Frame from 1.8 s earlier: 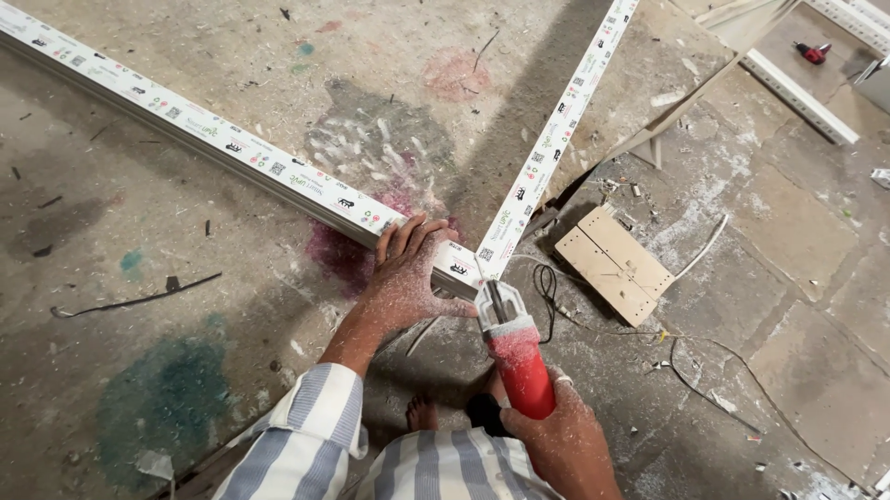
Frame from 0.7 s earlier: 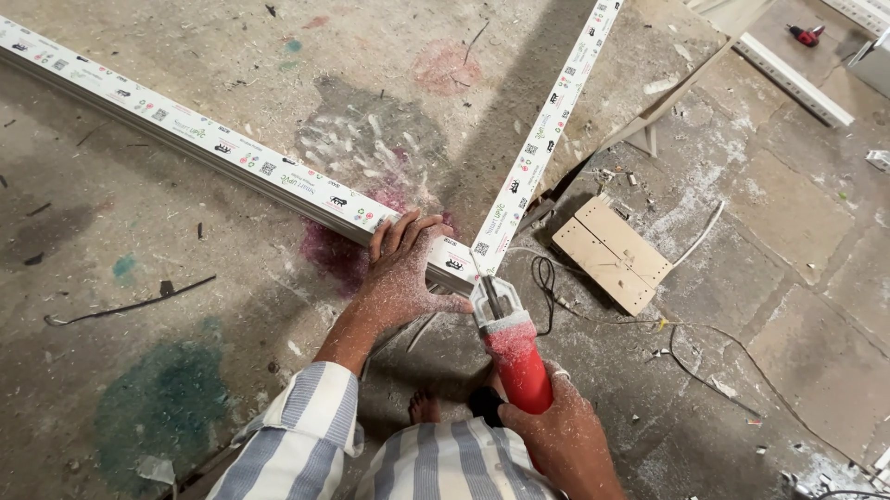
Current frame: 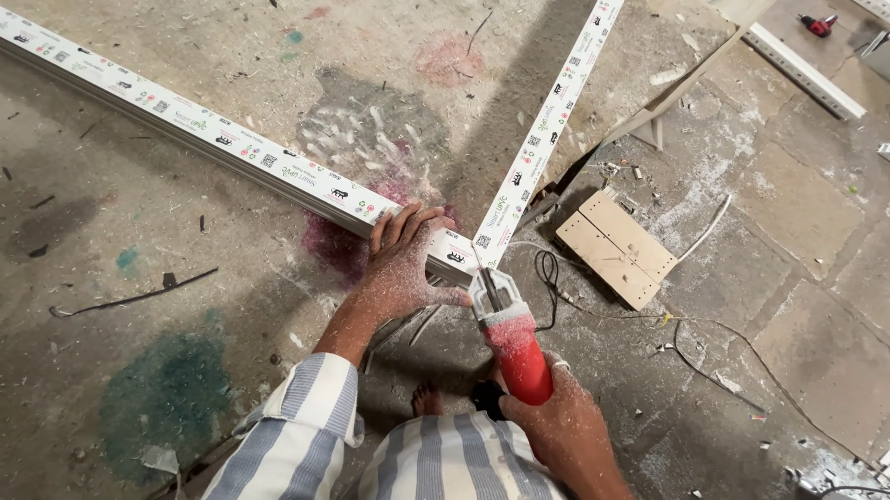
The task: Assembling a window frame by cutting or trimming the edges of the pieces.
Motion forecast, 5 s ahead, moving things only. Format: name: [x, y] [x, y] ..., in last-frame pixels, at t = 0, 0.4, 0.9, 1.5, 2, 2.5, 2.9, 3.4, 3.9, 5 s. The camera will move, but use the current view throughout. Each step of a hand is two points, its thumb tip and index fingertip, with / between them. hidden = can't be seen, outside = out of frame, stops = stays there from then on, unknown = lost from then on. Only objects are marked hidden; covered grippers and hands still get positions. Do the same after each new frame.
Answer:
red electric trimmer with a silver head: [515, 342] [517, 343] [617, 344] [535, 363] [511, 339] [510, 332] [507, 332] [508, 329] [505, 328] [517, 328]
right hand: [502, 402]/[539, 365] [508, 407]/[545, 367] [581, 385]/[607, 353] [514, 408]/[566, 359] [495, 385]/[549, 339] [492, 381]/[545, 337] [491, 382]/[544, 338] [488, 378]/[540, 337] [488, 379]/[537, 339] [499, 375]/[537, 343]

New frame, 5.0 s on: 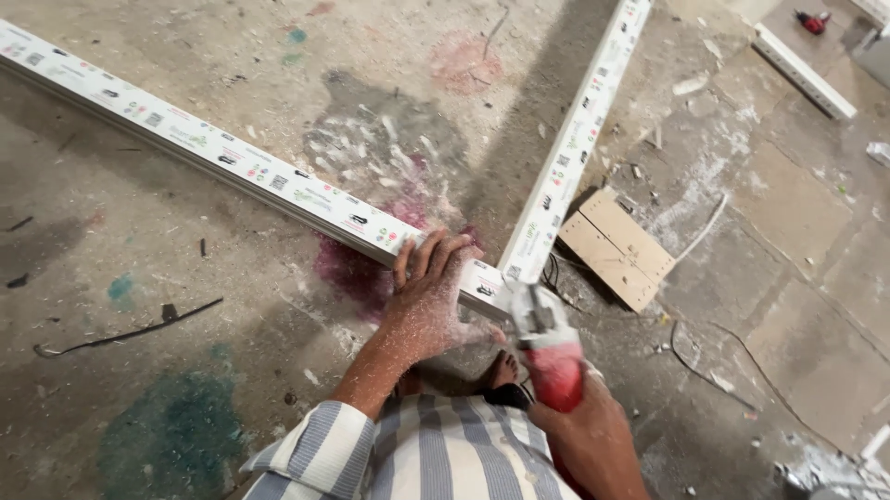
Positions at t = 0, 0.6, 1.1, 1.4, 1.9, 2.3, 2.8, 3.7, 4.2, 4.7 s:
red electric trimmer with a silver head: [551, 356] [537, 347] [537, 342] [537, 342] [532, 342] [534, 344] [534, 338] stops
left hand: [505, 344]/[474, 250] [501, 311]/[474, 250] [499, 314]/[471, 251] [499, 315]/[471, 250] [497, 314]/[471, 250] [496, 319]/[472, 252] [498, 332]/[471, 249] stops
right hand: [535, 409]/[569, 370] [524, 403]/[568, 356] [523, 399]/[567, 350] [522, 401]/[561, 358] [519, 396]/[558, 356] [519, 396]/[555, 357] [518, 387]/[549, 362] [511, 381]/[542, 361] [504, 377]/[541, 360] [501, 373]/[545, 362]

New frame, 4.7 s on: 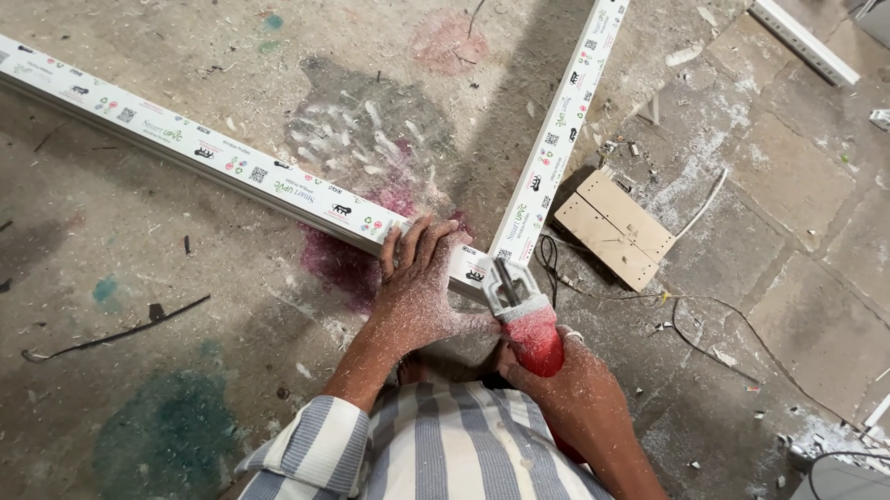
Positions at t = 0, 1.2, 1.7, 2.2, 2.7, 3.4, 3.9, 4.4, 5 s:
red electric trimmer with a silver head: [530, 324] [562, 326] [531, 326] [530, 321] [549, 329] [536, 323] [532, 321] [534, 323] [538, 335]
right hand: [498, 362]/[544, 349] [527, 366]/[582, 342] [503, 371]/[550, 344] [504, 367]/[547, 341] [516, 371]/[574, 334] [510, 367]/[565, 329] [508, 370]/[569, 327] [508, 370]/[559, 342] [515, 383]/[570, 348]

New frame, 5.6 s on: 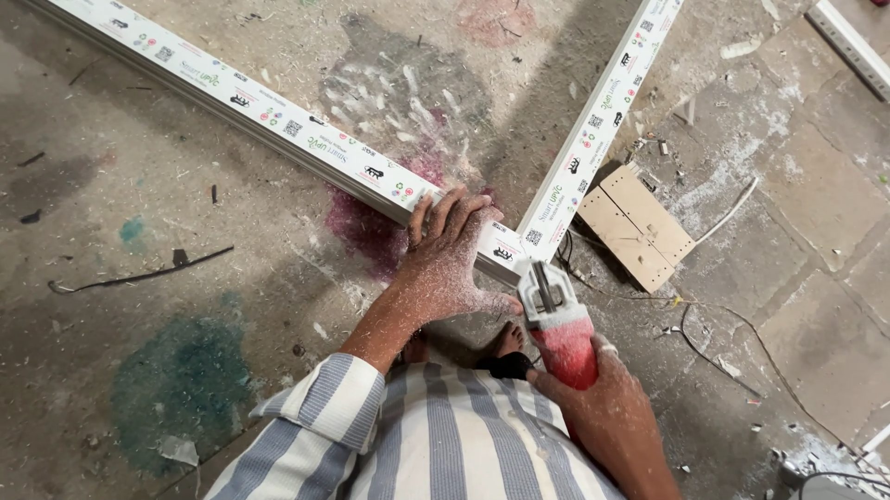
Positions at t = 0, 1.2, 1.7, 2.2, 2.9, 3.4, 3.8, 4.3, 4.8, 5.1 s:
red electric trimmer with a silver head: [563, 335] [563, 335] [570, 342] [562, 343] [556, 329] [565, 337] [558, 326] [558, 326] [569, 352] [558, 332]
right hand: [532, 377]/[596, 341] [529, 372]/[588, 341] [539, 386]/[605, 353] [533, 389]/[601, 353] [525, 371]/[585, 341] [534, 380]/[598, 349] [530, 372]/[596, 334] [530, 371]/[595, 339] [543, 400]/[611, 360] [534, 380]/[596, 346]

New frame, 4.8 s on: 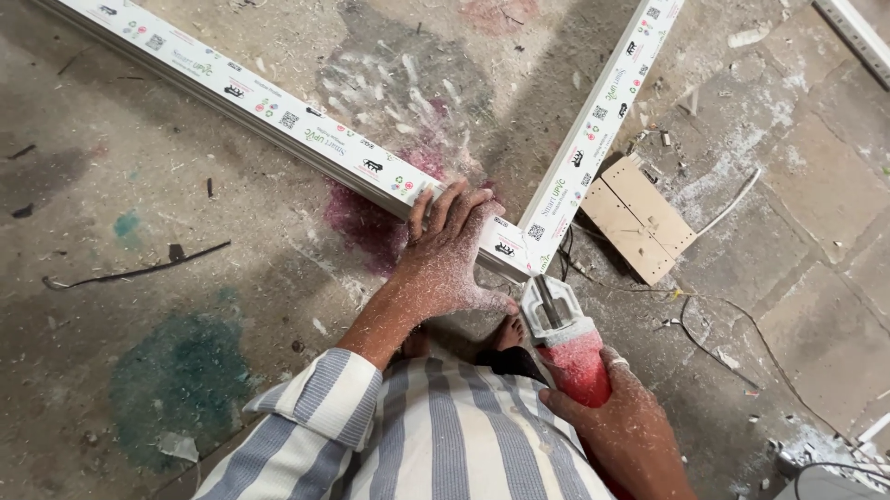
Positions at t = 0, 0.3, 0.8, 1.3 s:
red electric trimmer with a silver head: [569, 349] [557, 328] [563, 329] [563, 337]
right hand: [542, 396]/[610, 357] [533, 377]/[595, 342] [535, 374]/[595, 341] [539, 380]/[599, 348]

